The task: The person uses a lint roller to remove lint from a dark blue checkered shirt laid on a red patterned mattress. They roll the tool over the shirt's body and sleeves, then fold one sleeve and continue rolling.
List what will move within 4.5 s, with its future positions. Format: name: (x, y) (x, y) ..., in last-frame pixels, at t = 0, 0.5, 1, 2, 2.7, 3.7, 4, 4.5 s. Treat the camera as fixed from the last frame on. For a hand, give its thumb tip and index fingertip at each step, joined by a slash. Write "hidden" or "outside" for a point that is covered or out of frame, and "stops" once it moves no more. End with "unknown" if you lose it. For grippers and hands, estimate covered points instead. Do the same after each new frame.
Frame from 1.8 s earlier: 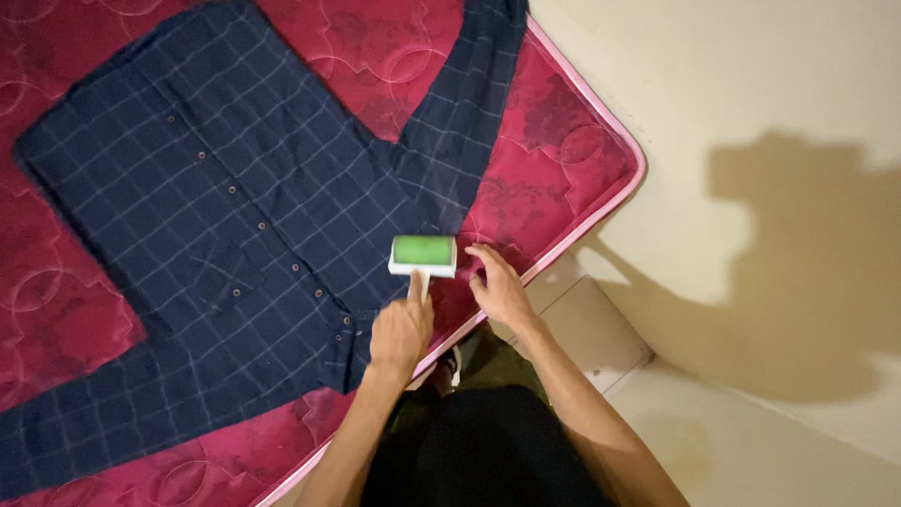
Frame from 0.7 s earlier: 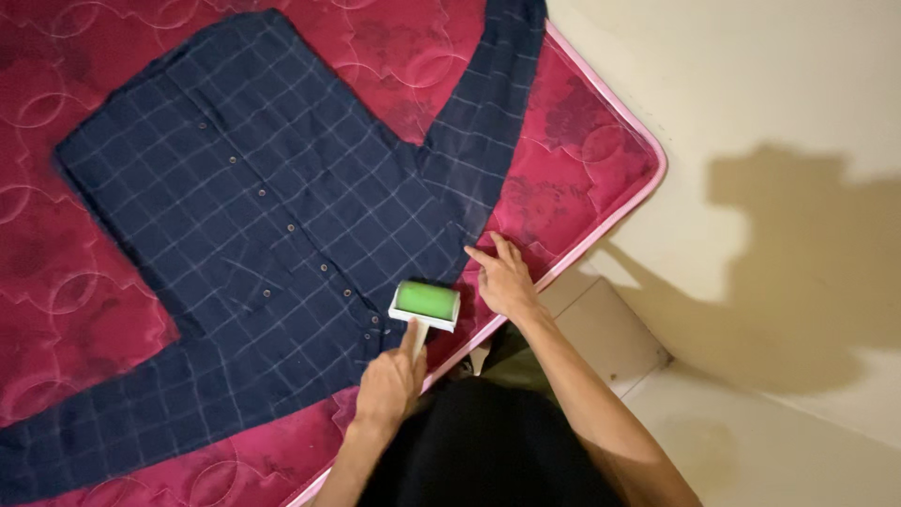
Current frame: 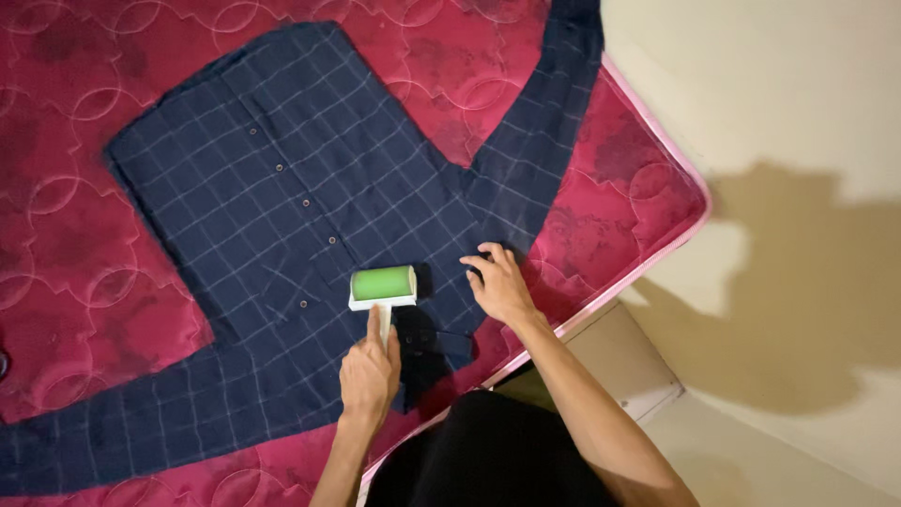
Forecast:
green and white lint roller: (383, 292) (374, 239) (372, 250) (346, 187) (354, 242) (349, 235) (331, 195) (347, 230)
left hand: (393, 333)/(373, 305) (388, 274)/(366, 254) (391, 284)/(365, 266) (365, 217)/(341, 203) (374, 279)/(347, 262) (368, 271)/(347, 251) (358, 225)/(332, 210) (366, 265)/(341, 250)
right hand: (468, 274)/(462, 260) (463, 282)/(460, 264) (460, 281)/(464, 262) (459, 247)/(462, 230) (460, 247)/(465, 229) (427, 226)/(430, 213) stops

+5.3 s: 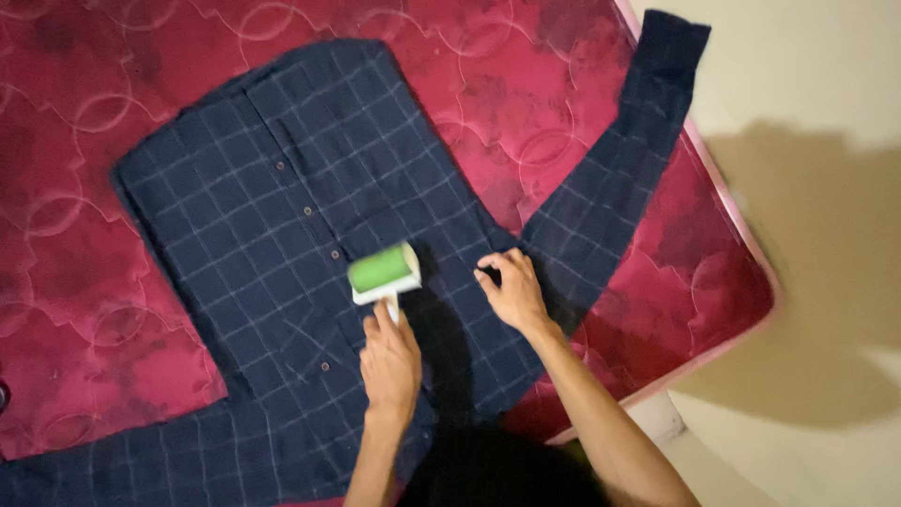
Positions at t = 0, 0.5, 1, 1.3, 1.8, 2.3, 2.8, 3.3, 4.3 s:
green and white lint roller: (384, 277) (391, 278) (367, 225) (386, 279) (358, 211) (382, 258) (366, 231) (355, 213) (379, 257)
left hand: (403, 316)/(382, 298) (414, 316)/(396, 306) (391, 262)/(365, 240) (410, 314)/(386, 298) (384, 243)/(361, 229) (405, 292)/(382, 274) (389, 264)/(364, 246) (383, 243)/(356, 227) (402, 284)/(374, 262)
right hand: (478, 272)/(483, 263) (480, 271)/(483, 262) (479, 272)/(482, 263) (480, 272)/(483, 263) (485, 271)/(488, 261) (514, 288)/(514, 283) stops

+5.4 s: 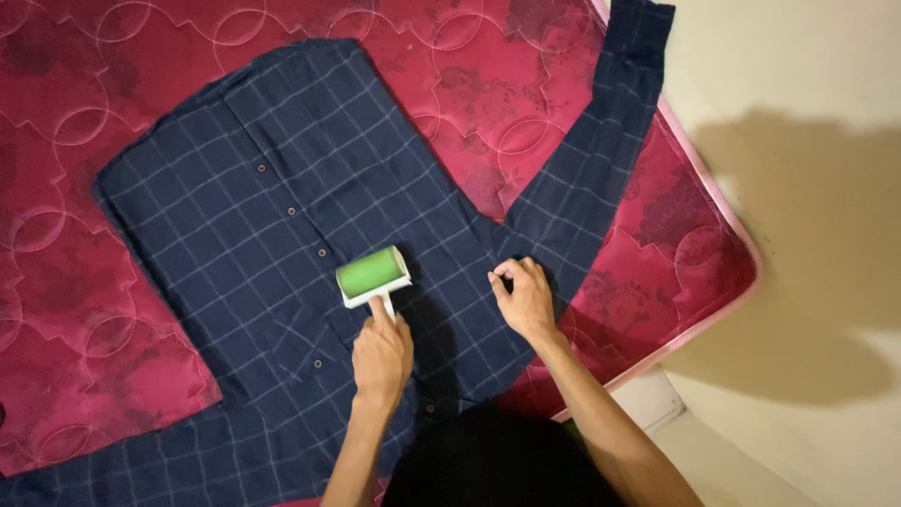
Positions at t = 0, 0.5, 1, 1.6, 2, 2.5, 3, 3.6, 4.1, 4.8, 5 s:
green and white lint roller: (373, 280) (355, 240) (423, 296) (417, 252) (424, 273) (406, 222) (403, 240) (396, 223) (384, 187) (451, 292) (453, 263)
left hand: (401, 317)/(379, 304) (381, 272)/(357, 263) (441, 340)/(423, 318) (438, 287)/(418, 273) (446, 311)/(425, 293) (426, 258)/(403, 235) (423, 274)/(403, 259) (418, 259)/(392, 237) (407, 220)/(379, 198) (459, 337)/(444, 310) (463, 306)/(448, 282)
right hand: (491, 276)/(498, 276) (498, 291)/(502, 280) (511, 292)/(516, 283) (510, 294)/(518, 287) (511, 294)/(518, 288) (509, 295)/(517, 290) (511, 293)/(520, 291) (507, 291)/(518, 293) (508, 294)/(519, 296) (524, 280)/(524, 263) (508, 247)/(497, 225)

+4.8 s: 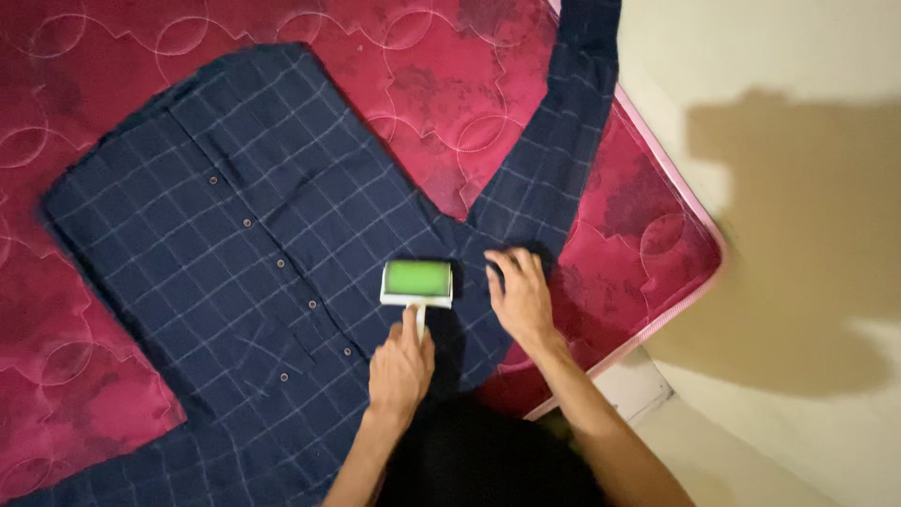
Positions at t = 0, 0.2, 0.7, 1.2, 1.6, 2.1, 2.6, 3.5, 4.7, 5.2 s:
green and white lint roller: (417, 286) (418, 257) (414, 262) (404, 222) (396, 231) (391, 214) (410, 216) (395, 192) (364, 175) (362, 154)
left hand: (427, 331)/(411, 305) (431, 299)/(415, 276) (424, 304)/(408, 281) (417, 268)/(400, 243) (411, 269)/(394, 248) (407, 259)/(390, 236) (422, 255)/(407, 232) (403, 229)/(388, 206) (377, 216)/(361, 194) (375, 190)/(358, 167)
right hand: (489, 270)/(488, 253) (472, 238)/(459, 216) (471, 226)/(479, 216) (470, 225)/(478, 219) (471, 224)/(479, 217) (471, 223)/(479, 216) (472, 224)/(480, 216) (473, 224)/(482, 216) (433, 226)/(436, 217) (431, 226)/(432, 217)

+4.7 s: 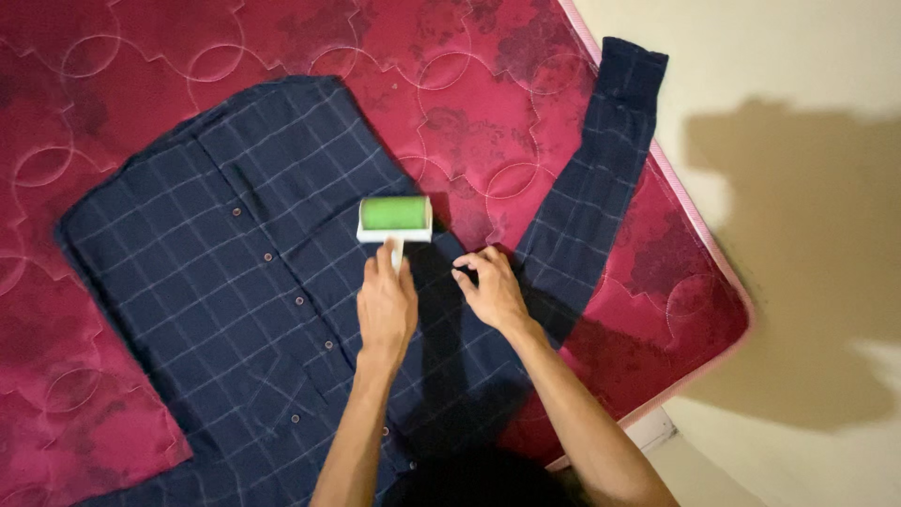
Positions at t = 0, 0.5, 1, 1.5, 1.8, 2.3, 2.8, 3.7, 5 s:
green and white lint roller: (394, 223) (393, 200) (393, 231) (387, 172) (385, 176) (385, 224) (382, 209) (323, 244) (300, 259)
left hand: (403, 263)/(389, 240) (403, 236)/(387, 212) (404, 268)/(388, 244) (400, 209)/(383, 189) (398, 214)/(379, 192) (400, 262)/(381, 237) (399, 252)/(379, 228) (343, 280)/(323, 261) (327, 298)/(300, 281)
right hand: (456, 273)/(459, 264) (454, 273)/(455, 264) (449, 285)/(454, 255) (445, 286)/(448, 252) (445, 280)/(454, 247) (449, 273)/(456, 254) (448, 273)/(458, 266) (346, 138)/(343, 125) (223, 112)/(213, 93)

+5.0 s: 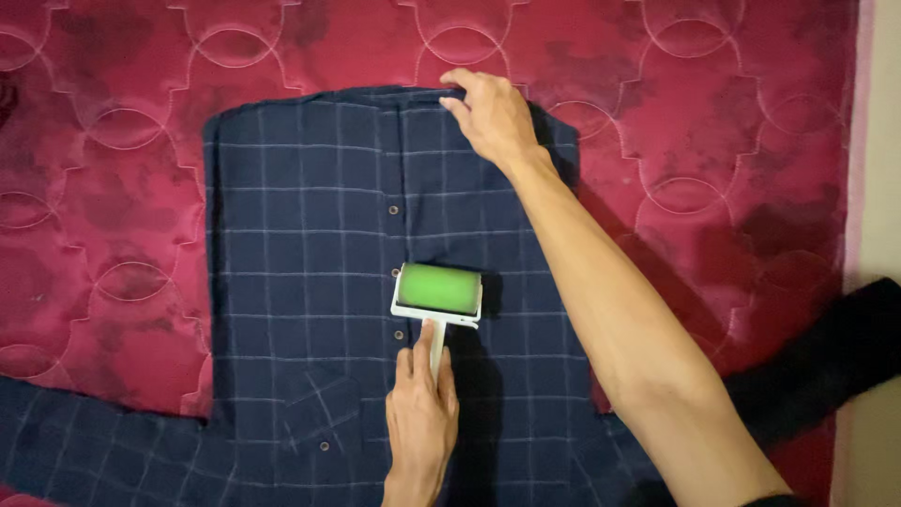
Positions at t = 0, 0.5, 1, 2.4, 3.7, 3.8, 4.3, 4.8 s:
green and white lint roller: (438, 300) (450, 313) (453, 253) (429, 203) (424, 141) (421, 136) (418, 117) (417, 115)
left hand: (445, 359)/(426, 322) (455, 375)/(436, 339) (460, 303)/(442, 272) (440, 252)/(419, 220) (434, 188)/(414, 156) (432, 183)/(412, 153) (430, 164)/(410, 134) (429, 165)/(408, 132)
right hand: (444, 103)/(446, 79) (419, 93)/(430, 94) (531, 151)/(539, 135) (551, 230)/(563, 212) (542, 207)/(548, 173) (542, 207)/(548, 172) (532, 214)/(547, 171) (524, 215)/(545, 169)

